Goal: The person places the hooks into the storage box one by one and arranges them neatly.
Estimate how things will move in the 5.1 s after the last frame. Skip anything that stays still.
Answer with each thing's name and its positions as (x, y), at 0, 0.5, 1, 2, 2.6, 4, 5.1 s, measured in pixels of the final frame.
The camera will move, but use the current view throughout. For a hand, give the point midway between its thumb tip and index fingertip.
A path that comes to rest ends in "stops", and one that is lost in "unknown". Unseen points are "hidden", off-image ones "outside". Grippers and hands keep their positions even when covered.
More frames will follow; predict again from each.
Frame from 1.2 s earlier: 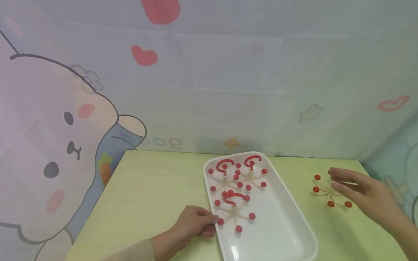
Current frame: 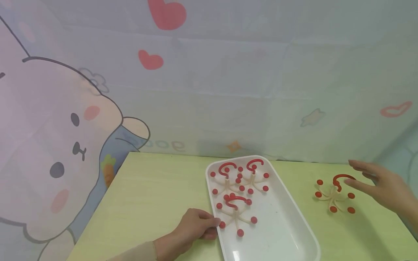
beige multi-prong hanger with red hook and tips: (335, 193) (335, 193) (335, 193) (335, 194) (330, 186) (280, 204) (270, 214)
right hand: (336, 170) (335, 173) (333, 176) (334, 178) (334, 170) (282, 184) (269, 196)

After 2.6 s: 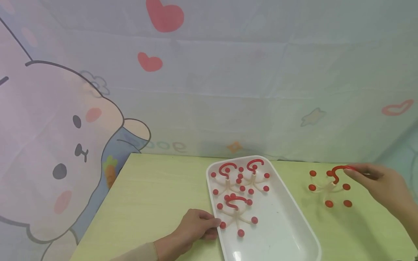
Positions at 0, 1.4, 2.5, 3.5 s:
beige multi-prong hanger with red hook and tips: (331, 186) (280, 204) (270, 214) (269, 214)
right hand: (335, 170) (282, 184) (270, 196) (268, 196)

